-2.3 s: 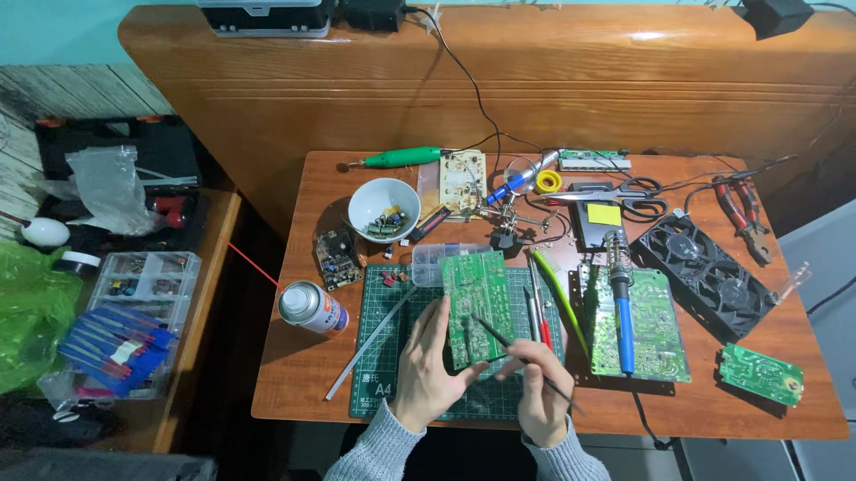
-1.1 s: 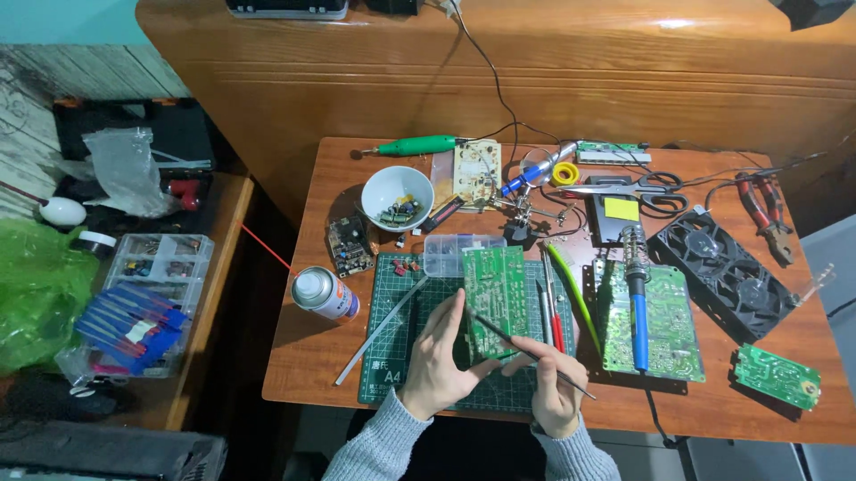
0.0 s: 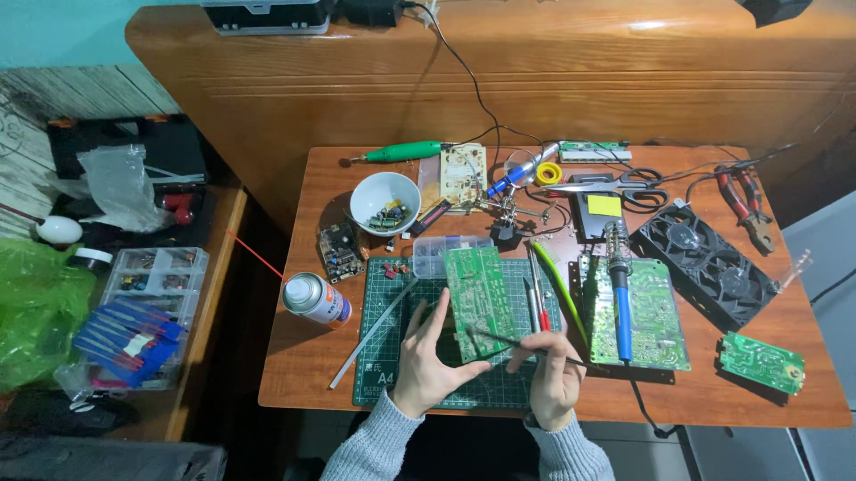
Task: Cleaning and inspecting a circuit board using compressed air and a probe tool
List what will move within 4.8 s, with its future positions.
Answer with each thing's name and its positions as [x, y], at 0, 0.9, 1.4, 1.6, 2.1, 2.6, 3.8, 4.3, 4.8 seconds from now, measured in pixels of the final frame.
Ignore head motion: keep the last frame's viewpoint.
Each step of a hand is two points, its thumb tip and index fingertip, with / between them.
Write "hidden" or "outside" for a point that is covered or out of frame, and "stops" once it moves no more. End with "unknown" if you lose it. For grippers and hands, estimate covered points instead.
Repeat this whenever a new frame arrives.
green rectangular circuit board: [481, 302] [478, 310] [457, 285] [453, 281] [457, 280] [461, 281] stops
thin black brush: [527, 347] [572, 350] [549, 346] [544, 350] [532, 343] [534, 343] [528, 342] [542, 352] [527, 343]
left hand: [489, 365]/[441, 290] [440, 305]/[437, 283] [439, 320]/[428, 295] [443, 320]/[432, 302] [443, 318]/[426, 302] [444, 317]/[414, 300] [453, 324]/[442, 291] [452, 324]/[444, 296] [454, 325]/[454, 306]
right hand: [561, 345]/[523, 341] [603, 354]/[567, 339] [560, 340]/[538, 331] [551, 341]/[532, 334] [536, 336]/[517, 328] [537, 336]/[518, 329] [531, 334]/[508, 330] [541, 343]/[518, 331] [545, 338]/[518, 339]

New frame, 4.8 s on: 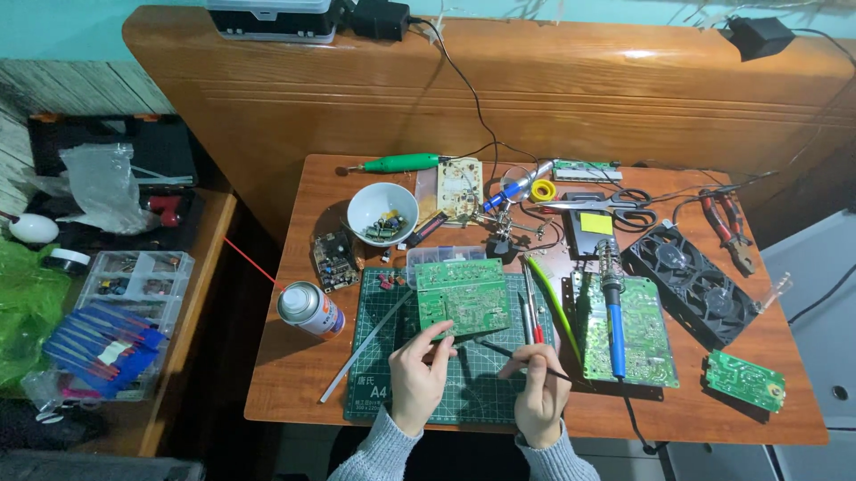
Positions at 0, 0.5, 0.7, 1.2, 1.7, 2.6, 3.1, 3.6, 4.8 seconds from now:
thin black brush: [523, 359] [523, 357] [527, 356] [540, 365] [543, 359] [543, 358] [530, 364] [543, 364] [545, 368]

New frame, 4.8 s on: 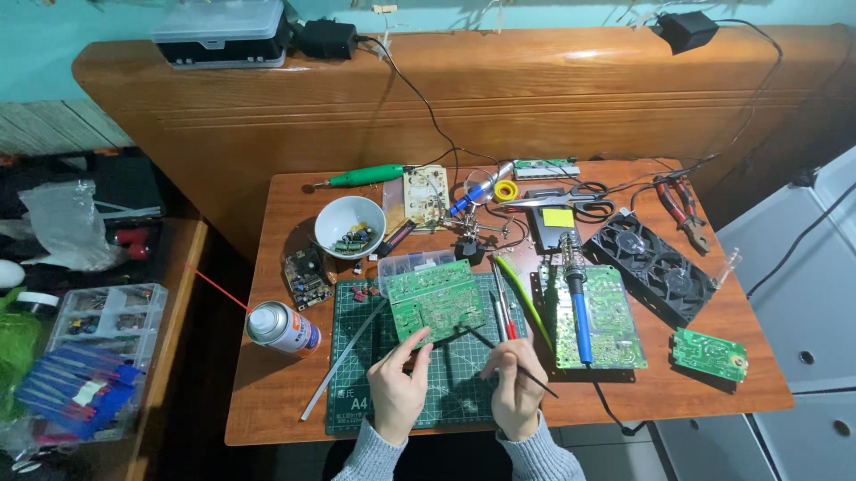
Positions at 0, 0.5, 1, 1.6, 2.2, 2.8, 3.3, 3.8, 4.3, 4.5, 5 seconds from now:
thin black brush: [514, 362] [515, 352] [510, 353] [512, 352] [512, 354] [507, 348] [512, 355] [507, 351] [499, 355] [499, 356] [492, 354]
right hand: [511, 356]/[489, 357] [516, 345]/[498, 349] [514, 344]/[491, 362] [514, 347]/[492, 346] [520, 348]/[493, 362] [510, 345]/[489, 345] [518, 348]/[492, 367] [509, 345]/[489, 348] [500, 351]/[480, 352] [493, 349]/[474, 353] [491, 350]/[472, 353]

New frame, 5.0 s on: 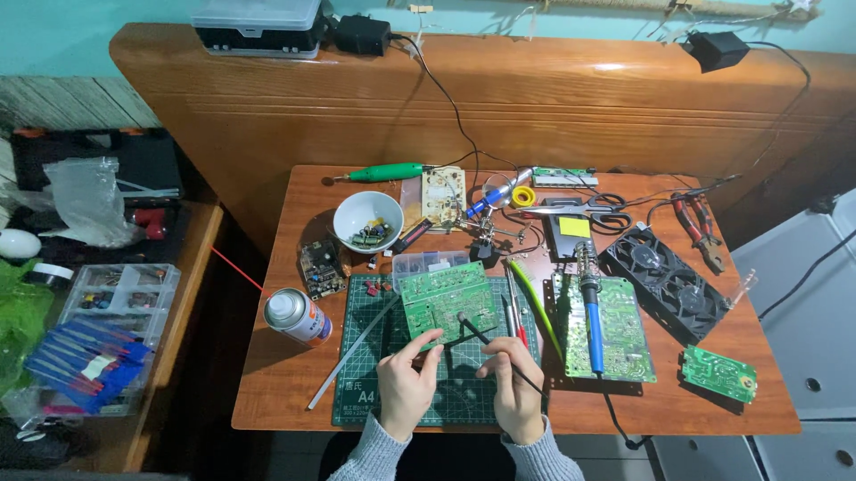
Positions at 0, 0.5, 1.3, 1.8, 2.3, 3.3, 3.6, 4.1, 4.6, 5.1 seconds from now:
thin black brush: [504, 357] [517, 366] [516, 362] [513, 359] [517, 360] [505, 364] [507, 361] [526, 359] [522, 366] [520, 363]
right hand: [504, 352]/[483, 354] [518, 357]/[489, 371] [518, 352]/[501, 350] [512, 352]/[494, 349] [523, 353]/[500, 354] [503, 356]/[483, 358] [503, 353]/[486, 356] [524, 350]/[503, 354] [522, 357]/[501, 361] [517, 352]/[499, 354]

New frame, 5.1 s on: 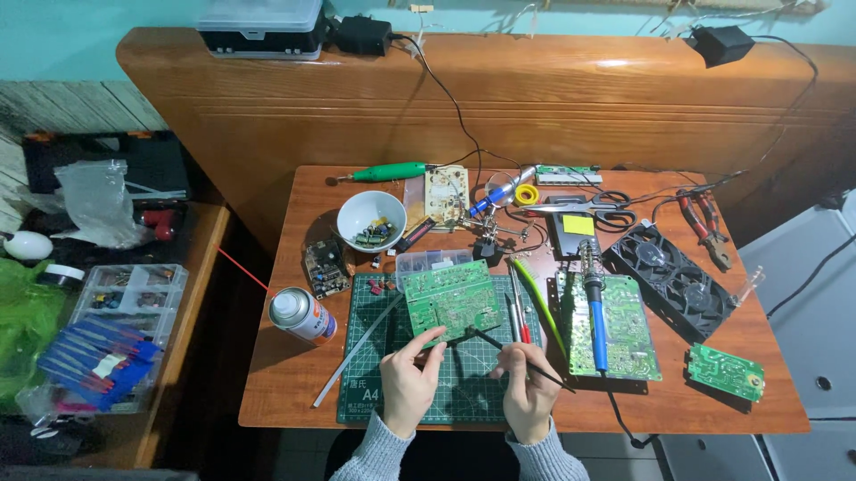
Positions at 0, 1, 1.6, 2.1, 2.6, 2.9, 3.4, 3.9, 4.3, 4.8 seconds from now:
green rectangular circuit board: [452, 301] [453, 303] [457, 315] stops
thin black brush: [523, 361] [508, 363] [536, 372] [526, 367] [513, 337] [510, 345] [502, 345] stops
left hand: [443, 344]/[442, 327] [436, 340]/[406, 307] [432, 343]/[410, 312] [434, 343]/[418, 314] [429, 321]/[422, 317] [428, 322]/[416, 316] [429, 322]/[409, 285] stops
right hand: [520, 350]/[503, 352] [512, 359]/[487, 352] [534, 367]/[522, 357] [524, 361]/[507, 353] [517, 334]/[504, 330] [503, 336]/[490, 335] stops

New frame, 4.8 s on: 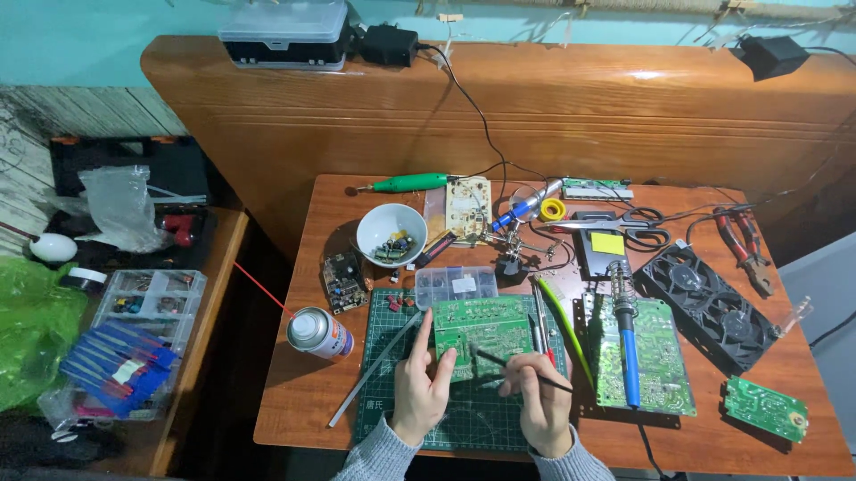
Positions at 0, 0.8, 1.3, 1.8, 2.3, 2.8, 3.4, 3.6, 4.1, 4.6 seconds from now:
thin black brush: [524, 370] [526, 365] [551, 368] [553, 363] [530, 362] [546, 357] [557, 348] [558, 354] [555, 356] [548, 357]
left hand: [450, 351]/[427, 309] [450, 352]/[420, 308] [449, 351]/[421, 309] [446, 349]/[421, 310] [444, 347]/[434, 314] [449, 341]/[443, 314] [466, 357]/[450, 345] [482, 378]/[449, 346] [479, 370]/[450, 343] [478, 369]/[453, 344]
right hand: [526, 367]/[507, 368] [532, 363]/[513, 361] [551, 359]/[528, 356] [550, 352]/[528, 350] [533, 358]/[516, 353] [547, 351]/[529, 349] [557, 337]/[535, 343] [556, 340]/[534, 346] [548, 344]/[530, 346] [542, 346]/[524, 348]

